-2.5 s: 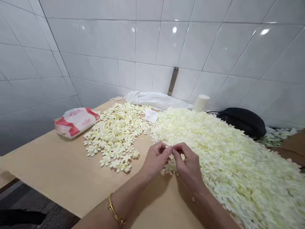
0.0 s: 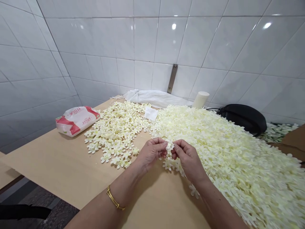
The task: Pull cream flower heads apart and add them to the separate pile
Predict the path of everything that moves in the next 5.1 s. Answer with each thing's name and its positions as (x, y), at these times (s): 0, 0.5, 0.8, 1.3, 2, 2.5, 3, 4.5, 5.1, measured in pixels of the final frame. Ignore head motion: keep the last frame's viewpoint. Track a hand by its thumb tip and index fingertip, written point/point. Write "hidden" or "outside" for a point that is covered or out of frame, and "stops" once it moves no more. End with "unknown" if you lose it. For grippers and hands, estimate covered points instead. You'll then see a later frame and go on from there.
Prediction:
cream flower head: (170, 146) (172, 146) (165, 152) (167, 148) (171, 147) (173, 150) (168, 148) (172, 144) (168, 144)
left hand: (171, 145)/(166, 146) (158, 165)/(154, 165) (167, 151)/(163, 158) (174, 151)/(167, 156) (171, 148)/(166, 152) (174, 151)/(169, 156) (170, 147)/(164, 149) (175, 145)/(169, 148) (171, 143)/(167, 146)
right hand: (172, 144)/(172, 150) (172, 145)/(176, 151) (169, 151)/(165, 155) (169, 144)/(165, 151) (177, 137)/(171, 143) (172, 140)/(173, 152) (169, 146)/(167, 152) (173, 141)/(174, 148) (171, 144)/(169, 142)

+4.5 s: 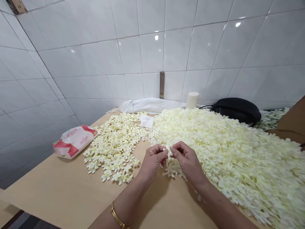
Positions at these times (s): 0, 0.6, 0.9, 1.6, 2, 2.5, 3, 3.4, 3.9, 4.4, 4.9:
left hand: (172, 151)/(167, 154) (167, 149)/(165, 153) (164, 156)/(161, 155) (164, 150)/(161, 155) (168, 150)/(165, 153) (167, 150)/(164, 152) (152, 143)/(150, 147) (162, 147)/(161, 154) (166, 152)/(161, 153) (165, 151)/(159, 152) (169, 152)/(163, 157)
right hand: (170, 147)/(172, 154) (167, 150)/(166, 149) (166, 150)/(167, 151) (165, 150)/(168, 154) (167, 148)/(170, 157) (170, 152)/(164, 150) (161, 164)/(158, 162) (167, 157)/(164, 154) (168, 153)/(166, 151) (168, 150)/(165, 150) (167, 151)/(170, 155)

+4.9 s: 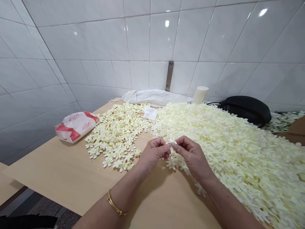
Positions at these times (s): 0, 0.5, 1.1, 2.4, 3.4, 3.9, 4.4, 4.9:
cream flower head: hidden hidden hidden hidden hidden (165, 151) (173, 148) (170, 144)
left hand: (174, 145)/(167, 149) (169, 138)/(163, 148) (161, 139)/(157, 141) (168, 137)/(167, 145) (152, 130)/(151, 135) (165, 137)/(164, 146) (173, 149)/(170, 149) (170, 142)/(166, 147)
right hand: (171, 143)/(174, 148) (168, 147)/(164, 146) (176, 143)/(174, 144) (174, 144)/(173, 149) (166, 152)/(163, 154) (168, 149)/(167, 154) (173, 142)/(175, 151) (176, 144)/(173, 145)

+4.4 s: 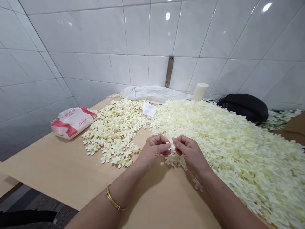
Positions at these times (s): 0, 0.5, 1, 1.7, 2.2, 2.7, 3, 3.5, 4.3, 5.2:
cream flower head: (172, 145) (169, 141) (167, 142) (171, 144) (172, 141) (163, 142) (166, 146) (170, 142) stops
left hand: (172, 146)/(169, 146) (169, 139)/(165, 144) (169, 139)/(166, 146) (172, 140)/(169, 146) (165, 154)/(160, 155) (163, 141)/(159, 142) (166, 145)/(161, 145) (171, 142)/(165, 144) (173, 144)/(167, 147) (171, 142)/(166, 144)
right hand: (172, 139)/(174, 147) (175, 141)/(172, 142) (172, 143)/(166, 141) (174, 142)/(172, 147) (174, 139)/(174, 144) (180, 139)/(175, 142) (173, 142)/(171, 145) (178, 138)/(172, 137) (178, 138)/(176, 142) (175, 137)/(170, 137)

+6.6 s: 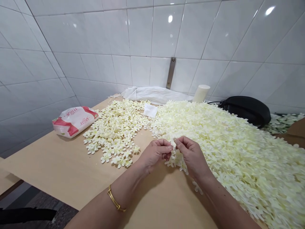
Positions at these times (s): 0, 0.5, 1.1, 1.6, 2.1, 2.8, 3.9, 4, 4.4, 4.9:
left hand: (175, 147)/(170, 149) (174, 144)/(168, 145) (171, 143)/(170, 143) (175, 143)/(172, 146) (171, 142)/(168, 143) (170, 141)/(167, 144) (174, 144)/(170, 146) (174, 144)/(170, 146) (172, 141)/(169, 146) (173, 146)/(166, 146)
right hand: (174, 138)/(176, 148) (174, 140)/(174, 146) (171, 146)/(165, 143) (176, 140)/(176, 148) (173, 141)/(170, 147) (173, 142)/(170, 144) (173, 141)/(173, 151) (173, 142)/(173, 150) (173, 143)/(171, 150) (173, 143)/(171, 150)

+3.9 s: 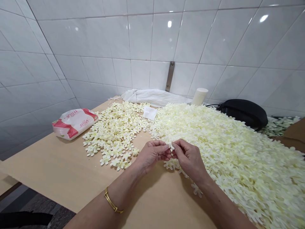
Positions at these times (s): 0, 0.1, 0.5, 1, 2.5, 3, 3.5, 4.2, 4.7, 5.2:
cream flower head: (172, 148) (172, 146) (170, 146) (169, 148) (167, 143) (168, 145) (168, 145) (169, 146) (177, 141) (167, 149)
left hand: (173, 146)/(169, 148) (173, 146)/(169, 149) (171, 143)/(168, 149) (172, 148)/(166, 148) (170, 143)/(167, 145) (171, 146)/(168, 148) (170, 148)/(167, 148) (171, 146)/(169, 149) (159, 154)/(157, 157) (169, 147)/(167, 152)
right hand: (172, 144)/(172, 153) (172, 144)/(172, 153) (172, 145)/(170, 152) (172, 145)/(170, 153) (172, 145)/(165, 144) (172, 145)/(165, 146) (173, 146)/(166, 147) (172, 146)/(167, 150) (178, 140)/(176, 143) (170, 146)/(168, 151)

